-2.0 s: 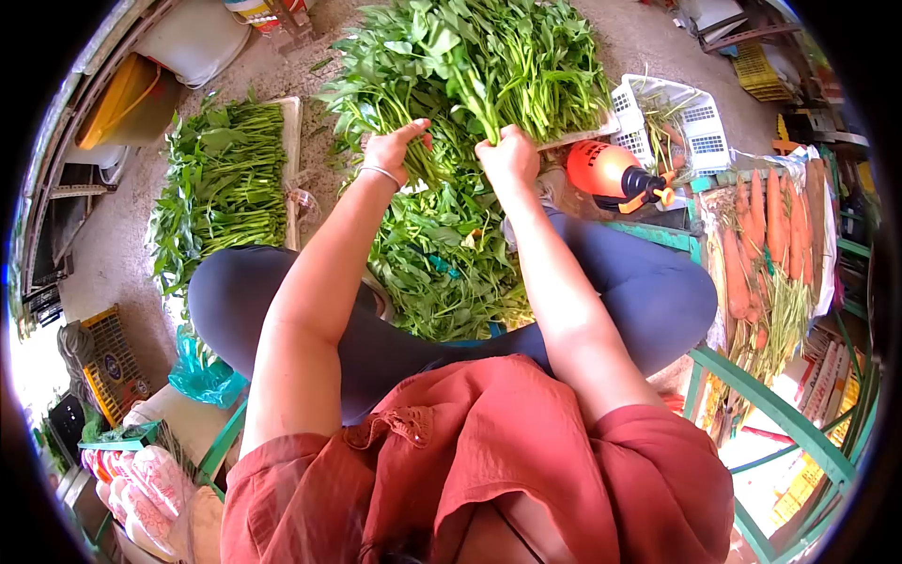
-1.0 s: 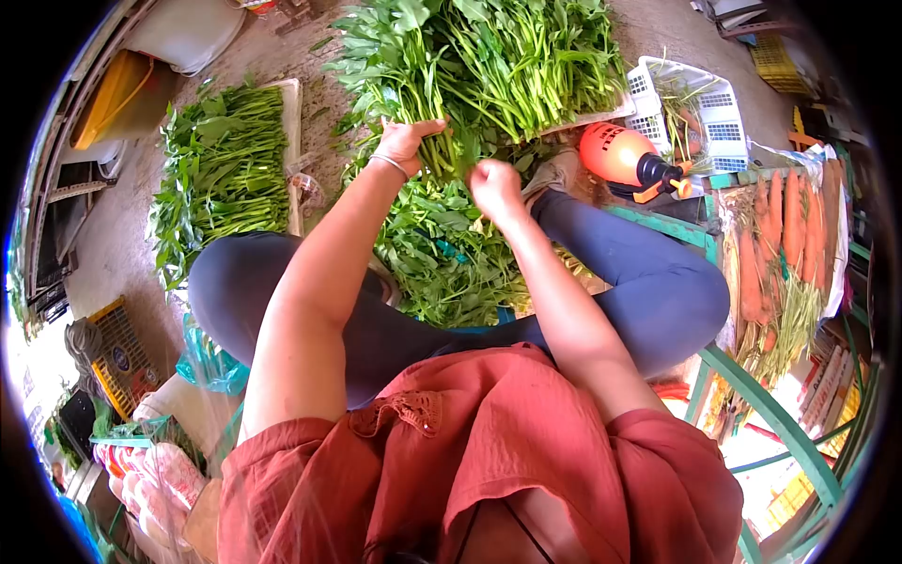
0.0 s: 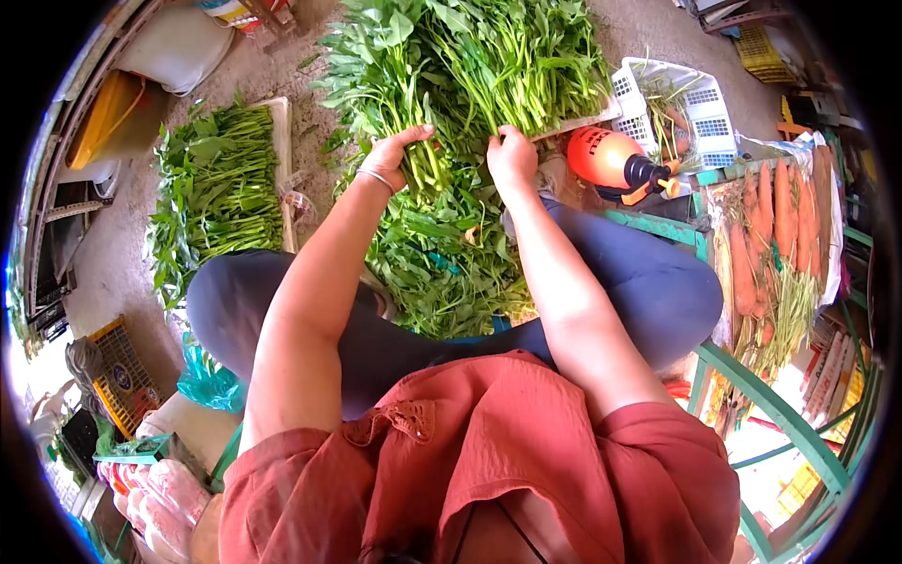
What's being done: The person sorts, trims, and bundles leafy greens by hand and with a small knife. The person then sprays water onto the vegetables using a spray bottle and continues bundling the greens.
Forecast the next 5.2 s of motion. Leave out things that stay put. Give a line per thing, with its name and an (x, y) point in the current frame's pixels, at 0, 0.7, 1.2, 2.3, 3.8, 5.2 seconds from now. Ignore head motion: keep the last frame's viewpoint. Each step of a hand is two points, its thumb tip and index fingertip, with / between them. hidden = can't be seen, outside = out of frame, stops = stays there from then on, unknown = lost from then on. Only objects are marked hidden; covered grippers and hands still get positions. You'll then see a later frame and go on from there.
left hand: (429, 127)/(431, 130) (421, 123)/(429, 120) (416, 127)/(426, 128) (408, 124)/(422, 122) (404, 131)/(429, 123) (406, 118)/(440, 112)
right hand: (493, 134)/(502, 134) (490, 118)/(509, 113) (431, 131)/(433, 129) (478, 110)/(471, 115) (461, 98)/(456, 119) (441, 152)/(446, 157)

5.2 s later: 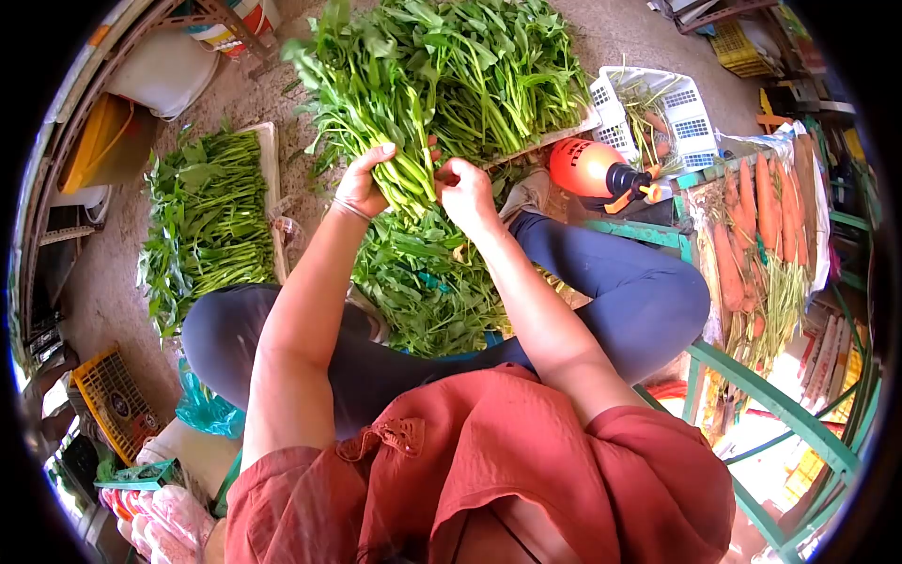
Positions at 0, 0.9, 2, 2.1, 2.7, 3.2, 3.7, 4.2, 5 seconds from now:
bunch of leafy greens: (371, 113) (376, 111) (375, 114) (375, 119) (374, 118) (411, 121) (395, 116) (427, 115) (299, 232)
left hand: (391, 143)/(423, 135) (393, 148)/(417, 143) (390, 140)/(415, 133) (395, 141)/(419, 136) (394, 144)/(416, 137) (432, 188)/(443, 176) (433, 171)/(447, 170) (454, 197)/(463, 171) (323, 219)/(343, 193)
right hand: (426, 174)/(431, 179) (446, 153)/(443, 149) (490, 123)/(490, 126) (485, 121)/(484, 126) (463, 111)/(449, 129) (465, 168)/(441, 171) (454, 163)/(434, 185) (512, 123)/(491, 141) (304, 140)/(300, 125)

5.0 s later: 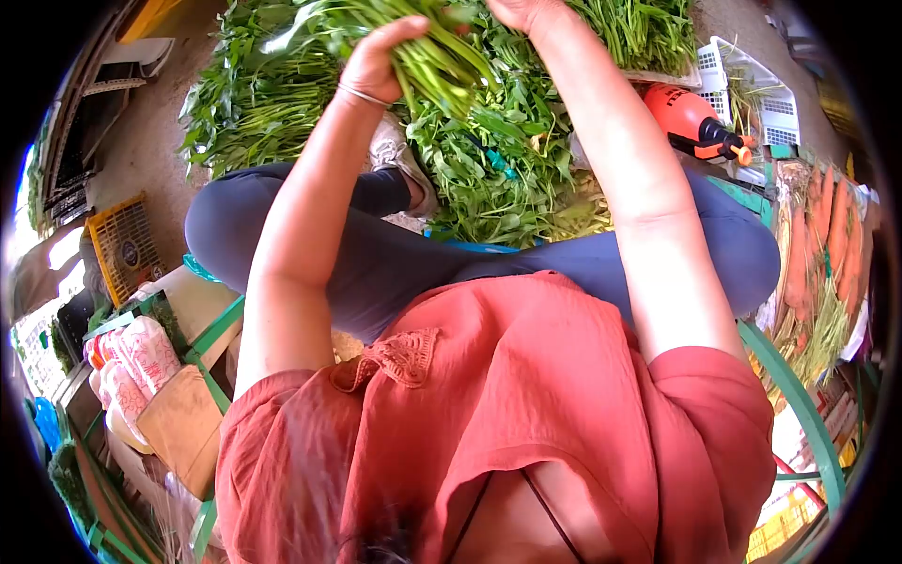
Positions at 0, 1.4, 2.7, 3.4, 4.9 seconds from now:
bunch of leafy greens: (388, 31) (360, 70) (375, 68) (384, 49) outside
small teal-handled knife: (499, 164) (450, 118) (459, 133) (490, 103) (389, 212)
left hand: (421, 20)/(448, 9) (424, 30)/(434, 30) (440, 32)/(451, 33) (449, 44)/(464, 41) outside
right hand: outside (436, 121)/(456, 117) (460, 108)/(478, 113) (473, 115)/(485, 123) outside

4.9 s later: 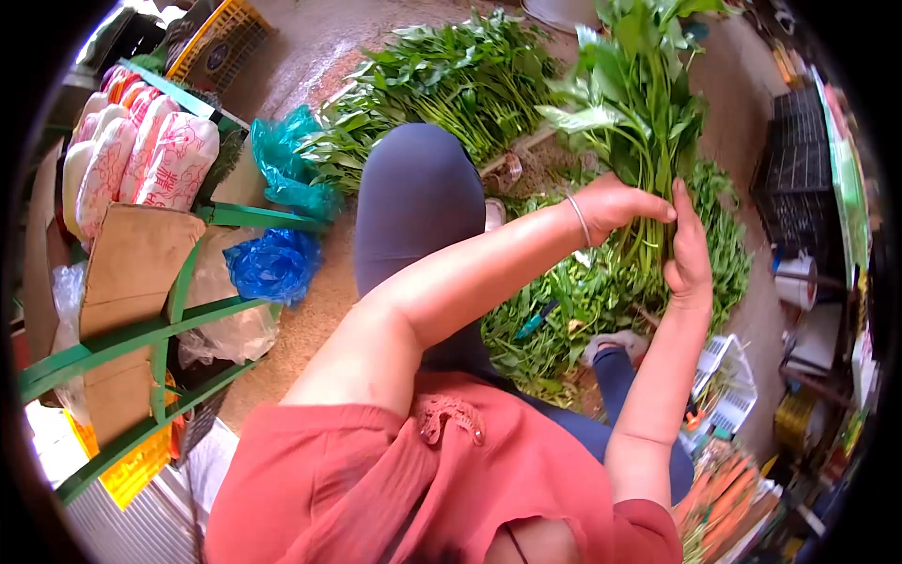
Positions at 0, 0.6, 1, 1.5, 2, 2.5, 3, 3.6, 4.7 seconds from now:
bunch of leafy greens: (641, 120) (441, 71) (451, 70) (455, 63) (455, 63) (455, 63) (455, 63) hidden hidden
orange pump spray bottle: (672, 374) (672, 374) (672, 374) (672, 374) (672, 374) (672, 374) (672, 374) (672, 374) (671, 351)
left hand: (672, 211)/(677, 190) (482, 98)/(473, 107) (483, 94)/(468, 102) (494, 86)/(490, 75) (454, 83)/(423, 63) (468, 88)/(448, 56) (470, 89)/(454, 59) (422, 199)/(395, 158) (423, 189)/(386, 174)
right hand: (682, 184)/(656, 173) (482, 92)/(502, 111) (500, 97)/(516, 107) (458, 130)/(497, 87) (447, 139)/(456, 93) (452, 140)/(464, 94) (514, 149)/(523, 119) (707, 332)/(708, 322) (709, 377)/(702, 380)

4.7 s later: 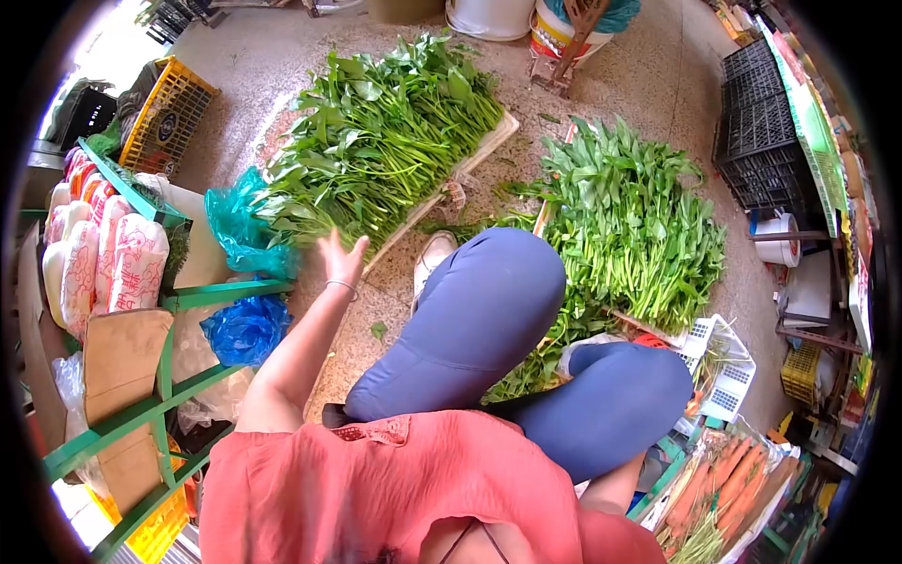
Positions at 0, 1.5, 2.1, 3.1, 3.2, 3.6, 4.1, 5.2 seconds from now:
orange pump spray bottle: (653, 344) (587, 311) (598, 343) (612, 322) (621, 311) (637, 300) (636, 296) (605, 248)
left hand: (367, 239)/(331, 228) (743, 207)/(725, 204) (783, 243)/(792, 221) (867, 273)/(869, 299) (840, 254)/(835, 277) (854, 230)/(846, 247) (809, 237)/(810, 262) (720, 323)/(734, 314)
right hand: (691, 368)/(685, 372) (655, 301)/(656, 316) (644, 390)/(650, 369) (622, 381)/(633, 364) (616, 381)/(628, 365) (623, 376)/(632, 359) (623, 372)/(631, 355) (668, 210)/(650, 232)

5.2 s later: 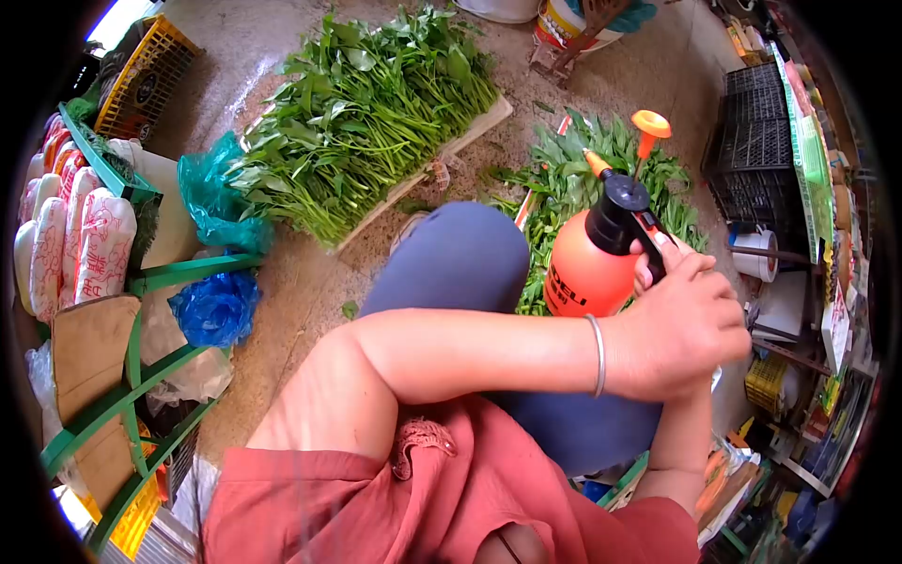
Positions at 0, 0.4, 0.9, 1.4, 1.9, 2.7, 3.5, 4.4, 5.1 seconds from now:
orange pump spray bottle: (598, 254) (597, 174) (536, 53) (473, 30) (525, 77) (402, 39) (389, 94) (314, 116) (425, 172)
left hand: (711, 354)/(726, 348) (443, 63)/(426, 42) (456, 65)/(437, 48) (455, 67)/(435, 46) (456, 65)/(437, 44) (377, 80)/(356, 63) (307, 137)/(292, 107) (324, 130)/(282, 116) (334, 164)/(295, 174)
right hand: (671, 230)/(649, 249) (657, 134)/(643, 165) (569, 15)/(569, 39) outside (539, 39)/(547, 60) outside/(422, 11) (398, 49)/(423, 73) (312, 71)/(336, 90) (433, 134)/(448, 157)

